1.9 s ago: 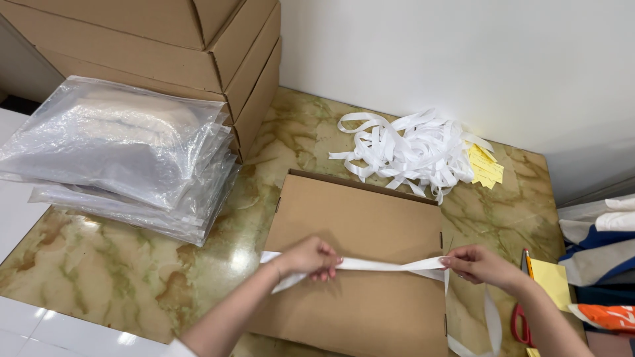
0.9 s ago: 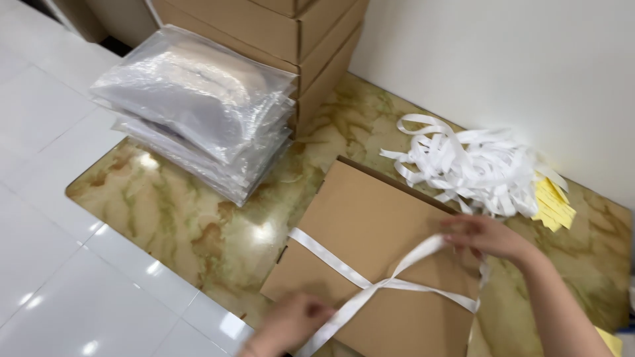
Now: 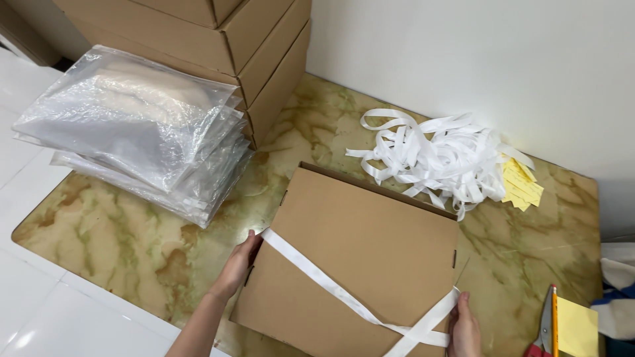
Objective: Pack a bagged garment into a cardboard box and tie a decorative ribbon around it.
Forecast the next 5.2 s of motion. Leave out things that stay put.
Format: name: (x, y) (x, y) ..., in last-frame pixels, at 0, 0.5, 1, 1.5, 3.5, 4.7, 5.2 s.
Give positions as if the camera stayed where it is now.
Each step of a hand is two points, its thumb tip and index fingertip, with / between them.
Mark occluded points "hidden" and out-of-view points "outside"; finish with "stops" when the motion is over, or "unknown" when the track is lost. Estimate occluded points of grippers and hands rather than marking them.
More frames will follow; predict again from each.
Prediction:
long white ribbon: (382, 322) (382, 322) (410, 320) (396, 255) (355, 279) (379, 267) (366, 272)
left hand: (254, 229)/(276, 239) (275, 236)/(275, 231) outside/(399, 332) (363, 273)/(365, 301) (339, 294)/(340, 296) (317, 305)/(322, 307) (313, 318)/(318, 319)
right hand: (465, 294)/(447, 295) (486, 296)/(468, 283) (439, 343)/(453, 329) (490, 249)/(483, 252) (485, 349)/(492, 355) (462, 247)/(457, 246) (449, 166)/(420, 137)

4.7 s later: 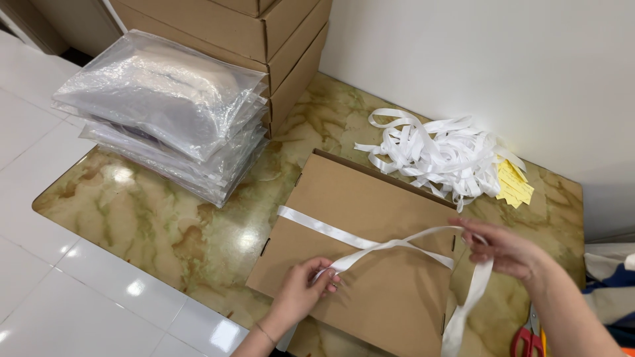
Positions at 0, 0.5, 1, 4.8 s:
long white ribbon: (387, 245) (376, 247) (370, 268) (366, 246)
left hand: (332, 272)/(336, 274) (325, 288)/(329, 289) unknown
right hand: (463, 227)/(459, 226) (456, 149)/(430, 124) (406, 125)/(416, 106) (380, 176)/(380, 173)

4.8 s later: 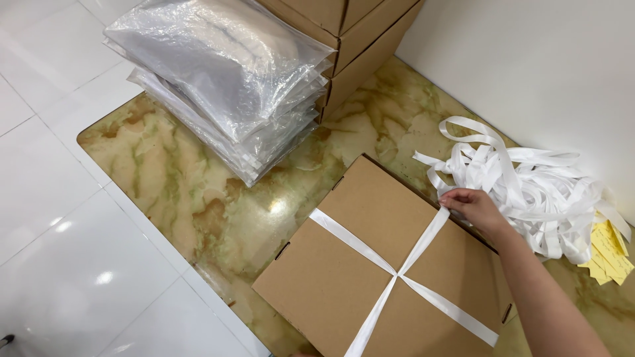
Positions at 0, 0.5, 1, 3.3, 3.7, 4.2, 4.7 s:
flat brown cardboard box: (389, 274) (390, 284) (418, 243) (366, 296) (364, 297) (367, 291) (367, 291)
long white ribbon: (397, 275) (395, 290) (370, 312) (370, 301) (367, 300) (371, 299) (367, 295)
right hand: (440, 202)/(440, 199) (434, 222)/(431, 223) (601, 234)/(574, 218) outside outside outside (494, 319)/(495, 328)

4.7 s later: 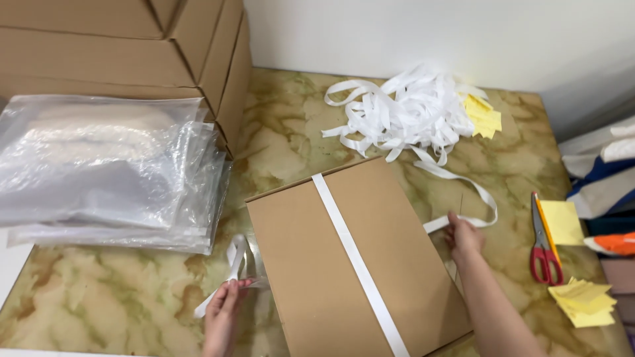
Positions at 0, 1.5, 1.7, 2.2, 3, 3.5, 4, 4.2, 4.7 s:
long white ribbon: (358, 265) (355, 250) (355, 248) (349, 241) (346, 237) (342, 236) (349, 240) (345, 236) (360, 258)
left hand: (234, 283)/(244, 282) (348, 255)/(346, 263) (355, 255)/(350, 265) (355, 249)/(338, 258) (391, 276)/(378, 243) (404, 283)/(392, 249) (452, 263)/(468, 301) (456, 238)/(461, 263) (388, 315)/(390, 333)
right hand: (446, 213)/(451, 218) (405, 251)/(401, 246) (373, 251)/(371, 242) (391, 232)/(394, 231) (428, 206)/(429, 191) (480, 221)/(486, 225) outside (548, 336)/(560, 341) (431, 327)/(420, 309)

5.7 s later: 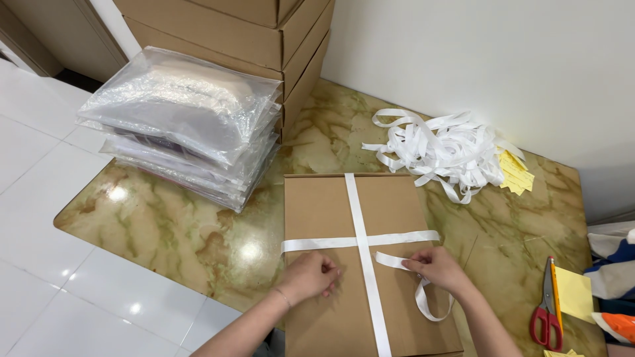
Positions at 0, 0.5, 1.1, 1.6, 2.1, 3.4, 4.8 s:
long white ribbon: (364, 244) (366, 250) (364, 249) (363, 248) (365, 242) (377, 234) (367, 242)
left hand: (341, 268)/(334, 286) (355, 260)/(352, 254) (244, 255)/(237, 257) (234, 251)/(230, 252) (315, 164)/(318, 160) (388, 230)/(376, 221) (299, 213)/(309, 226)
right hand: (403, 262)/(411, 272) (380, 260)/(381, 261) (450, 240)/(448, 243) (430, 229)/(434, 241) (425, 192)/(417, 192) (399, 192)/(389, 186) (418, 243)/(417, 241)

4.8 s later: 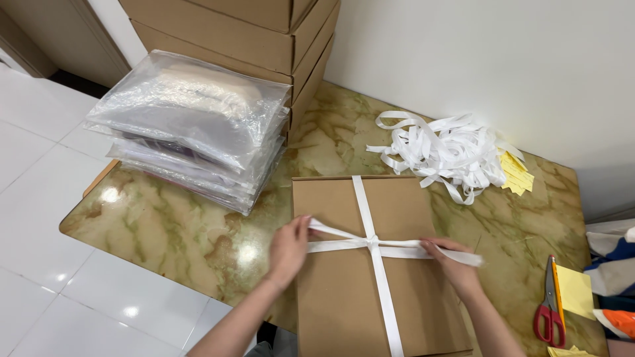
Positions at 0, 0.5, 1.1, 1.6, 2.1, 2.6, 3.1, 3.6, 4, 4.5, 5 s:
left hand: (308, 215)/(317, 228) (280, 258)/(280, 280) (285, 316)/(278, 320) (290, 230)/(280, 222) (281, 263)/(291, 248) (277, 267)/(288, 257) (354, 250)/(357, 243) (355, 256)/(359, 254) (351, 265)/(339, 250) (344, 242)/(350, 273) (364, 237)/(363, 236)
right hand: (423, 243)/(421, 242) (435, 243)/(436, 247) (469, 314)/(458, 306) (458, 259)/(450, 256) (453, 263)/(428, 262) (451, 262)/(435, 261) (385, 255)/(384, 246) (369, 254)/(369, 251) (390, 250)/(394, 236) (404, 251)/(406, 268) (398, 237)/(394, 234)

